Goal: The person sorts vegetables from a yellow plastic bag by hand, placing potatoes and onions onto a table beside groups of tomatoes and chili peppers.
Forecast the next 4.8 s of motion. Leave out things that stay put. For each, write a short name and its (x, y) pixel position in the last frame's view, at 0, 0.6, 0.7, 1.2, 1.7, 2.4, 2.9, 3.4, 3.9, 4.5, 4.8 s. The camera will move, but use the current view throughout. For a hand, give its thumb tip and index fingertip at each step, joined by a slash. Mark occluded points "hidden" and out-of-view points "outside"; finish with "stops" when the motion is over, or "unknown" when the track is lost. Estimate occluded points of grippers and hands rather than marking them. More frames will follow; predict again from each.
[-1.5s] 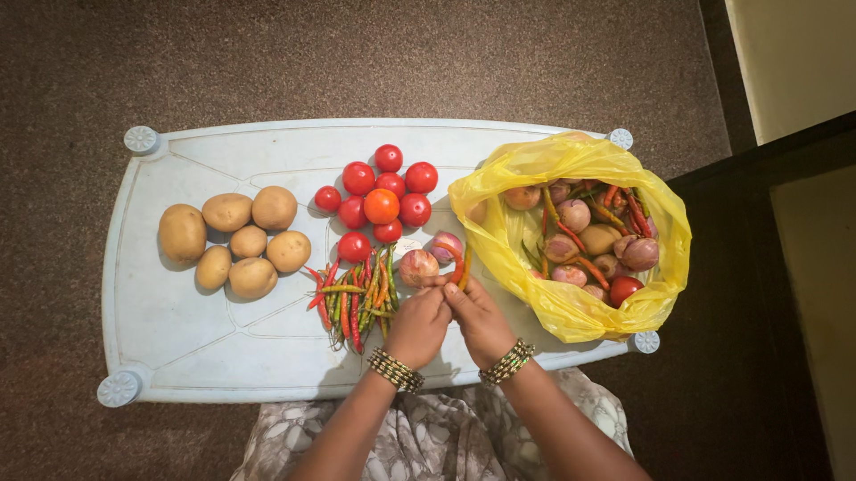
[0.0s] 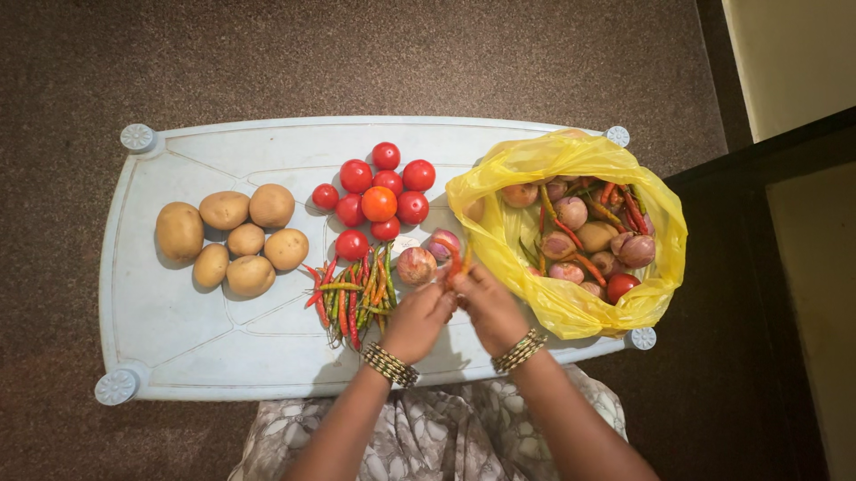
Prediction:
orange-red chili pair: (456, 263) (471, 292) (446, 278) (361, 276) (366, 272) hidden hidden hidden hidden hidden hidden
yellow-green chili pair: (603, 211) (603, 211) (603, 211) hidden hidden (599, 211) (422, 311) (441, 300) (449, 300) (458, 293) (459, 294)
left hand: (450, 297)/(451, 296) (458, 312)/(449, 316) (435, 303)/(427, 304) (351, 305)/(348, 312) (368, 300)/(340, 289) (417, 339)/(398, 324) (426, 315)/(438, 309) (429, 309)/(441, 298) (441, 311)/(456, 319) (452, 317)/(454, 332) (451, 316)/(458, 329)
right hand: (459, 274)/(446, 267) (484, 258)/(469, 254) (498, 250)/(495, 238) (560, 221)/(564, 207) (547, 205)/(557, 196) (613, 224)/(613, 218) (438, 328)/(431, 320) (449, 305)/(445, 301) (452, 295)/(446, 292) (463, 286)/(458, 283) (464, 286)/(459, 283)

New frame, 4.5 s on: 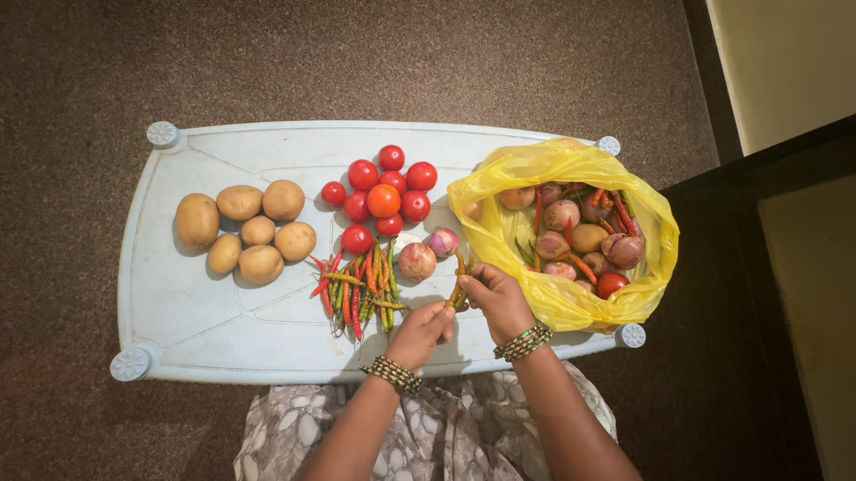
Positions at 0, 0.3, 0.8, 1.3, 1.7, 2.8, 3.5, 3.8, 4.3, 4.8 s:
yellow-green chili pair: (459, 283) (460, 283) (449, 275) (468, 298) (448, 274) (463, 292) (444, 270) (472, 293) (445, 274) (471, 301)
left hand: (452, 310)/(454, 325) (452, 309)/(458, 321) (439, 300)/(449, 294) (459, 312)/(464, 321) (444, 301)/(450, 306) (456, 315)/(450, 322) (440, 296)/(443, 306) (462, 318)/(462, 328) (436, 303)/(443, 307) (459, 323)/(455, 330)
right hand: (463, 279)/(459, 276) (465, 278)/(460, 276) (438, 295)/(429, 291) (491, 259)/(475, 263) (462, 278)/(439, 283) (469, 266)/(449, 276) (451, 281)/(430, 286) (489, 259)/(469, 272) (433, 296)/(424, 291) (489, 257)/(471, 270)

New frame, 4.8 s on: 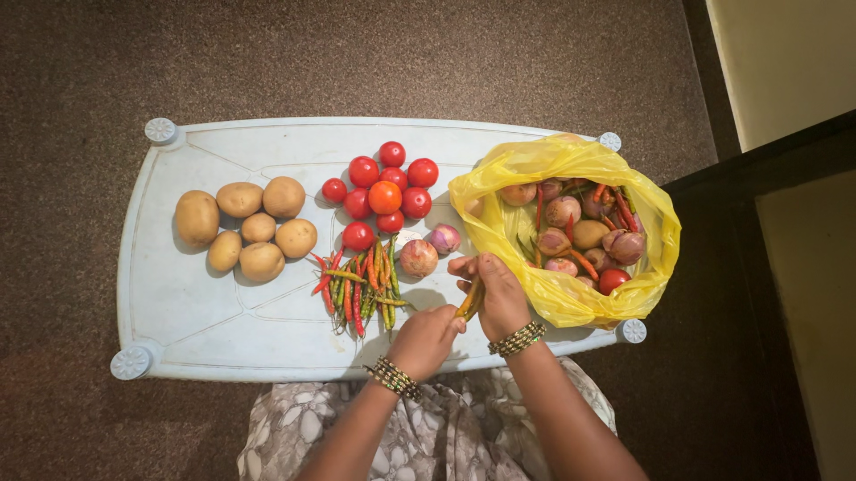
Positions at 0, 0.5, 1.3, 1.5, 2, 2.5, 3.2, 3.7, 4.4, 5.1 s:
yellow-green chili pair: (471, 298) (442, 267) (451, 269) (460, 281) (442, 275) (447, 298) (353, 279) stops
red chili pair: (599, 192) (599, 192) (599, 192) (599, 192) (599, 192) (599, 192) (599, 192) (598, 196) (462, 301) (456, 293)
left hand: (458, 320)/(454, 327) (438, 294)/(442, 299) (437, 301)/(442, 300) (450, 310)/(448, 316) (439, 298)/(440, 313) (432, 320)/(431, 324) (352, 301)/(333, 296) (392, 295)/(372, 274) (447, 311)/(457, 304) (448, 310)/(451, 306)
right hand: (488, 253)/(470, 267) (447, 279)/(426, 283) (439, 284)/(426, 287) (458, 269)/(440, 278) (458, 271)/(441, 275) (484, 252)/(469, 255) (561, 252)/(580, 229) (574, 217)/(580, 216) (473, 285)/(473, 283) (455, 284)/(455, 280)

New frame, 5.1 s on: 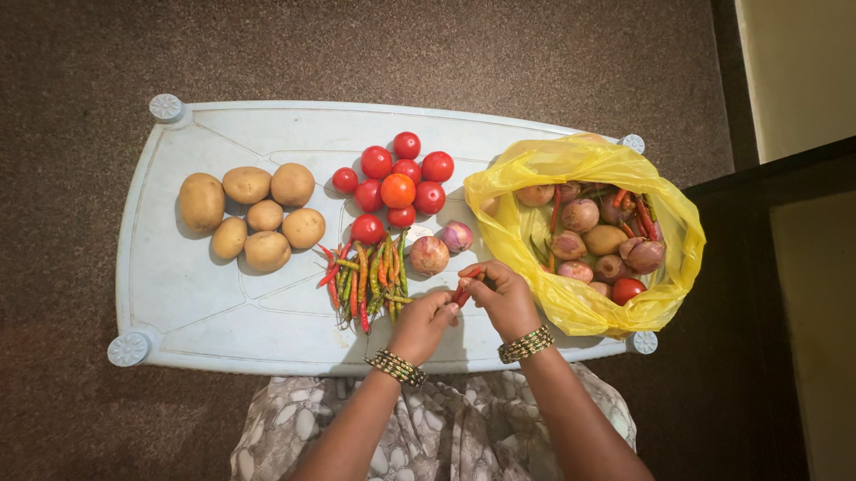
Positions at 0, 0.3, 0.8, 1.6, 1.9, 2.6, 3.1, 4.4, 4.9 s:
red chili pair: (464, 291) (465, 286) (468, 286) (470, 289) (468, 280) (474, 302) (465, 270) (433, 275) (380, 270)
left hand: (455, 308)/(457, 304) (453, 308)/(452, 311) (457, 307)/(461, 315) (461, 315)/(464, 323) (457, 309)/(463, 316) (463, 320)/(466, 327) (449, 307)/(456, 311) (415, 296)/(416, 300) (366, 283)/(351, 292)
right hand: (463, 282)/(463, 277) (465, 279)/(464, 276) (467, 275)/(456, 282) (486, 266)/(467, 272) (506, 251)/(487, 249) (477, 262)/(472, 267) (455, 280)/(440, 286) (475, 278)/(469, 254) (553, 255)/(562, 233)

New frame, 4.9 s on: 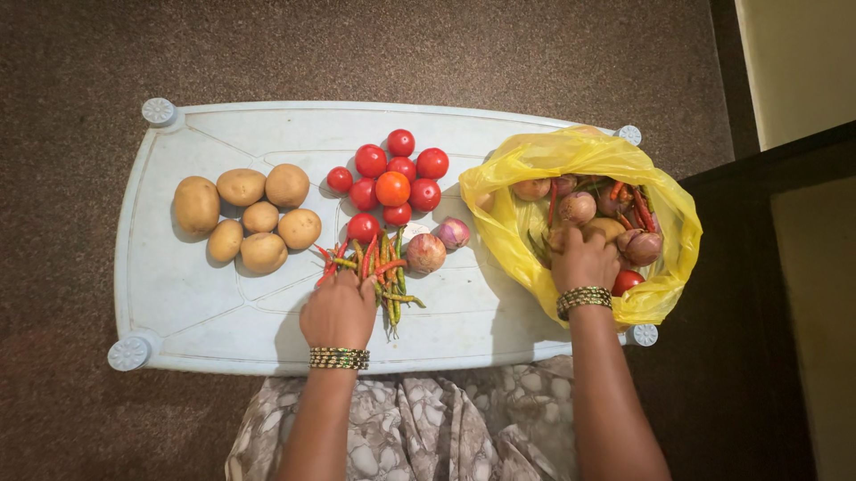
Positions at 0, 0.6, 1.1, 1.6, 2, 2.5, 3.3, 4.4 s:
pinkish-purple onion: (562, 239) (553, 243) (442, 297) (460, 298) (445, 295) (459, 295) (450, 288) (457, 288)
left hand: (370, 280)/(355, 289) (422, 267)/(418, 267) (436, 279)/(447, 284) (480, 314)/(459, 279) (429, 275)/(440, 291) (474, 304)/(458, 276) (438, 279)/(437, 276) (462, 290)/(446, 270)
right hand: (557, 252)/(566, 230) (537, 250)/(559, 223) (434, 311)/(444, 273) (477, 273)/(459, 300) (439, 306)/(448, 284) (473, 272)/(462, 297) (446, 294)/(446, 273) (479, 271)/(454, 284)

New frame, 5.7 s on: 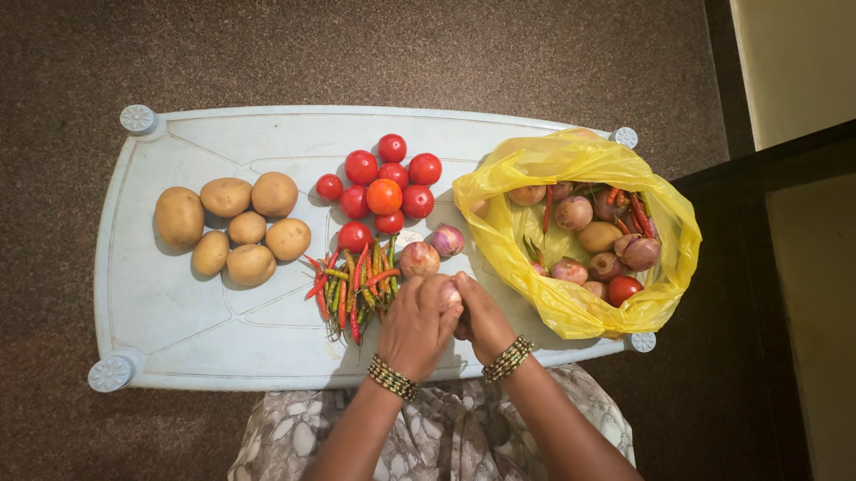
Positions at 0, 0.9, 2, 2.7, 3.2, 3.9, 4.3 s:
left hand: (458, 304)/(445, 276) (453, 299)/(432, 274) (457, 304)/(441, 275) (440, 289)/(433, 279) (455, 295)/(439, 276) (459, 310)/(448, 279) (423, 285)/(428, 283)
right hand: (465, 276)/(447, 292) (455, 281)/(439, 289) (462, 276)/(448, 295) (449, 291)/(443, 279) (458, 282)/(442, 284) (466, 276)/(444, 292) (440, 298)/(437, 281)

